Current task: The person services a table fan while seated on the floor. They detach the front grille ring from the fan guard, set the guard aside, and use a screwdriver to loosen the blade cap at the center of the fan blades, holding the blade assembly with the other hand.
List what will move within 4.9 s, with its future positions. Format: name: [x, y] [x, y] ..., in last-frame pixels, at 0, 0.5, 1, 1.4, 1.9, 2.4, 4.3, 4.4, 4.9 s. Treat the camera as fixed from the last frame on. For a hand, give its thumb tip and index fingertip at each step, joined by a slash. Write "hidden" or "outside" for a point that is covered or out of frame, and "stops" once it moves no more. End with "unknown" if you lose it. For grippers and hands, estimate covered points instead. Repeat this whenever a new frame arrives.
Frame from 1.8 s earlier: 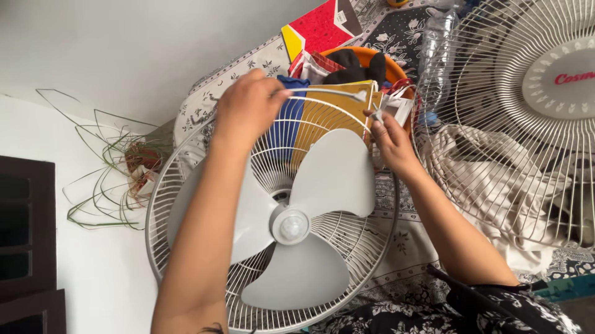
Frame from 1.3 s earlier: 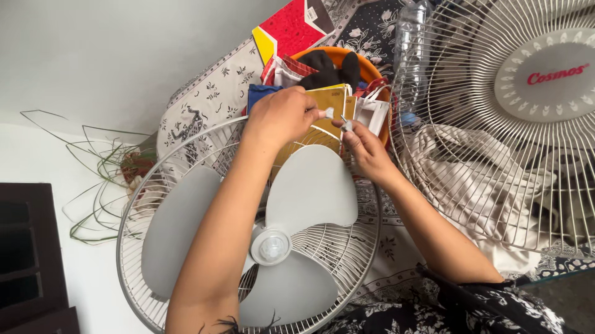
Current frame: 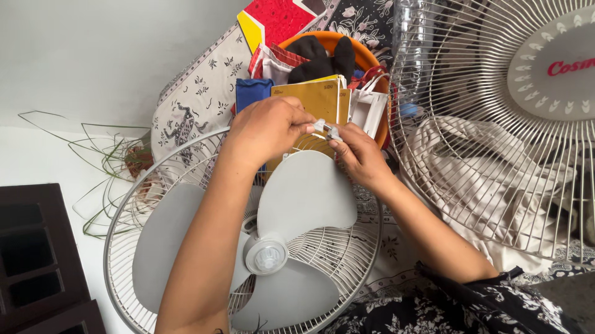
grey plastic fan guard ring: [380, 227] [380, 226] [380, 224] [378, 223] [377, 220] [367, 215] [359, 283] [360, 288] [370, 289]
left hand: [313, 127]/[313, 123] [311, 130]/[312, 123] [309, 129]/[313, 121] [307, 127]/[312, 120] [304, 126]/[308, 120] [273, 131]/[280, 119] [95, 304]/[81, 293] [110, 307]/[90, 295] outside/[159, 333]
right hand: [330, 143]/[327, 126] [329, 143]/[326, 127] [328, 141]/[323, 121] [326, 137]/[326, 125] [330, 135]/[325, 125] [304, 133]/[309, 128] [292, 102]/[303, 101] [320, 126]/[321, 108] [390, 200]/[386, 183]

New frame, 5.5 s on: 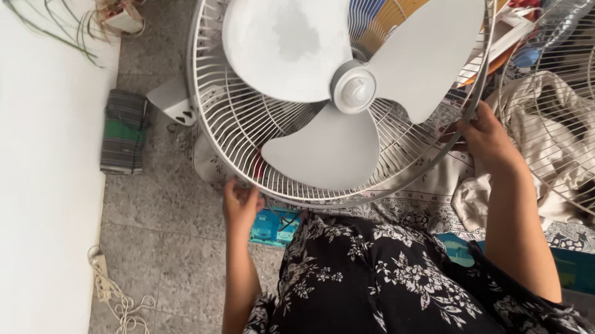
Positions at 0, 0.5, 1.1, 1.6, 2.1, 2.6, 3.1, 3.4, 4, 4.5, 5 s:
grey plastic fan guard ring: [400, 186] [392, 188] [394, 178] [387, 185] [391, 181] [400, 182] [410, 177] [428, 172] [440, 163] [471, 129] [478, 110]
left hand: [257, 186]/[240, 177] [226, 188]/[228, 183] [232, 185]/[233, 178] [229, 190]/[226, 180] [226, 177]/[225, 169] [223, 175]/[217, 163] [218, 179]/[199, 167] [205, 170]/[196, 160] [177, 127]/[175, 120] [175, 27]/[170, 23] outside
right hand: [461, 122]/[461, 107] [462, 118]/[463, 105] [473, 103]/[476, 84] [472, 107]/[475, 88] [469, 101]/[471, 83] [465, 104]/[468, 88] [456, 106]/[458, 86] [460, 107]/[464, 80] [472, 67]/[477, 48] outside outside

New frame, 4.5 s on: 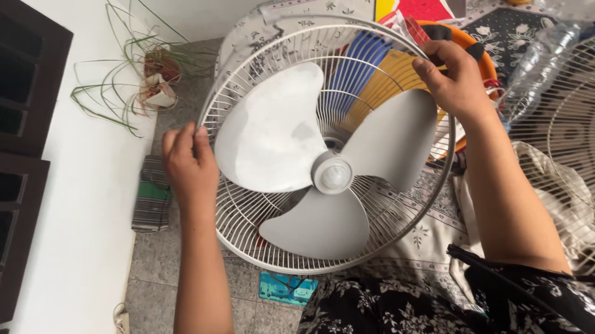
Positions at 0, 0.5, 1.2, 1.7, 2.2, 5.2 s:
grey plastic fan guard ring: [437, 192] [431, 181] [409, 175] [405, 174] [400, 180] hidden
left hand: [201, 130]/[197, 126] [228, 82]/[223, 76] [244, 59]/[242, 48] [249, 65]/[247, 50] [249, 66]/[246, 49] [166, 239]/[174, 238]
right hand: [415, 63]/[421, 52] [360, 40]/[364, 23] [284, 45]/[272, 28] [284, 49]/[271, 36] [280, 47]/[266, 33] unknown

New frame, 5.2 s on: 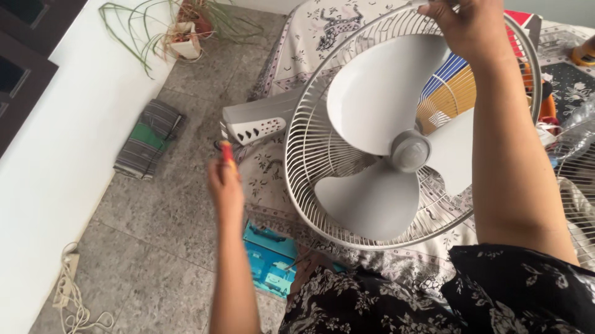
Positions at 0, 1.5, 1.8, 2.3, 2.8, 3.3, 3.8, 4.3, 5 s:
grey plastic fan guard ring: hidden [393, 75] [511, 4] [550, 134] [534, 153] [560, 117] [503, 32] [362, 30] [374, 14]
red-handled screwdriver: [227, 155] outside outside outside outside outside outside [434, 3] [437, 2]
left hand: [231, 156]/[234, 159] outside outside outside [413, 22]/outside [412, 2]/outside [396, 20]/[389, 8] [388, 35]/[371, 36] [399, 21]/[389, 12]

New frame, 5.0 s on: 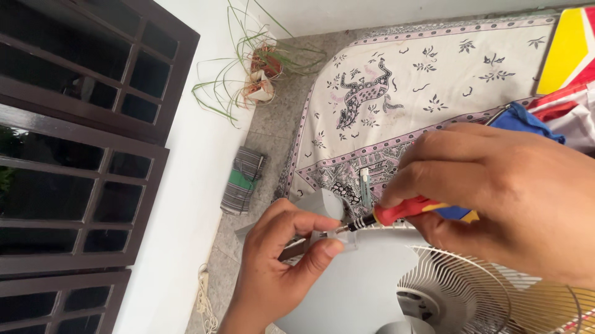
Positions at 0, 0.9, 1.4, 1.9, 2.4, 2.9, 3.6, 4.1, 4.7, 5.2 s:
grey plastic fan guard ring: [296, 249] [402, 227] [387, 228] [299, 251] [297, 251] [403, 232] outside outside outside outside
red-handled screwdriver: [395, 212] [405, 206] [413, 211] [389, 229] [384, 229] [394, 215] [461, 183] [476, 198] [501, 181] [483, 177]
left hand: [338, 244]/[328, 226] [346, 235]/[339, 214] [348, 236]/[339, 214] [339, 245]/[328, 225] [335, 244]/[324, 227] [350, 251]/[335, 220] [373, 247]/[356, 210] [372, 252]/[358, 212] [358, 252]/[361, 209] [350, 247]/[364, 209]
right hand: [430, 223]/[389, 202] [437, 226]/[404, 197] [423, 237]/[407, 200] [447, 246]/[416, 216] [450, 250]/[401, 211] [434, 229]/[407, 195] [492, 211]/[474, 171] [498, 227]/[481, 180] [528, 206]/[514, 175] [508, 198]/[489, 158]

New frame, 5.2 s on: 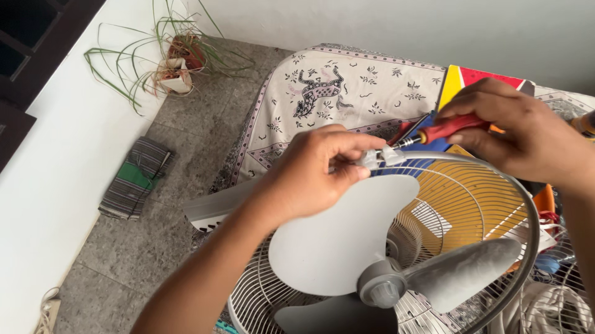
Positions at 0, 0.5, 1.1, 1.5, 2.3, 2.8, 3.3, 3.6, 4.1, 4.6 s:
grey plastic fan guard ring: [534, 232] [491, 201] [511, 213] [523, 218] [528, 223] [526, 209] [530, 210] [535, 215] [521, 207] [525, 209]
red-handled screwdriver: [442, 130] [457, 142] [456, 143] [442, 135] [443, 138] [448, 143] [442, 143] [442, 144] [442, 139] [452, 140]
left hand: [367, 171]/[384, 139] [368, 170]/[365, 108] [369, 170]/[372, 144] [365, 171]/[369, 150] [369, 167]/[370, 145] [373, 166]/[374, 146] [375, 164]/[374, 152] [373, 164]/[372, 144] [377, 167]/[375, 148] [378, 167]/[375, 145]
right hand: [455, 141]/[446, 118] [469, 152]/[460, 127] [470, 155]/[458, 127] [462, 141]/[452, 122] [452, 152]/[441, 131] [454, 160]/[445, 140] [455, 149]/[443, 141] [447, 156]/[438, 142] [448, 145]/[441, 134] [465, 152]/[454, 131]

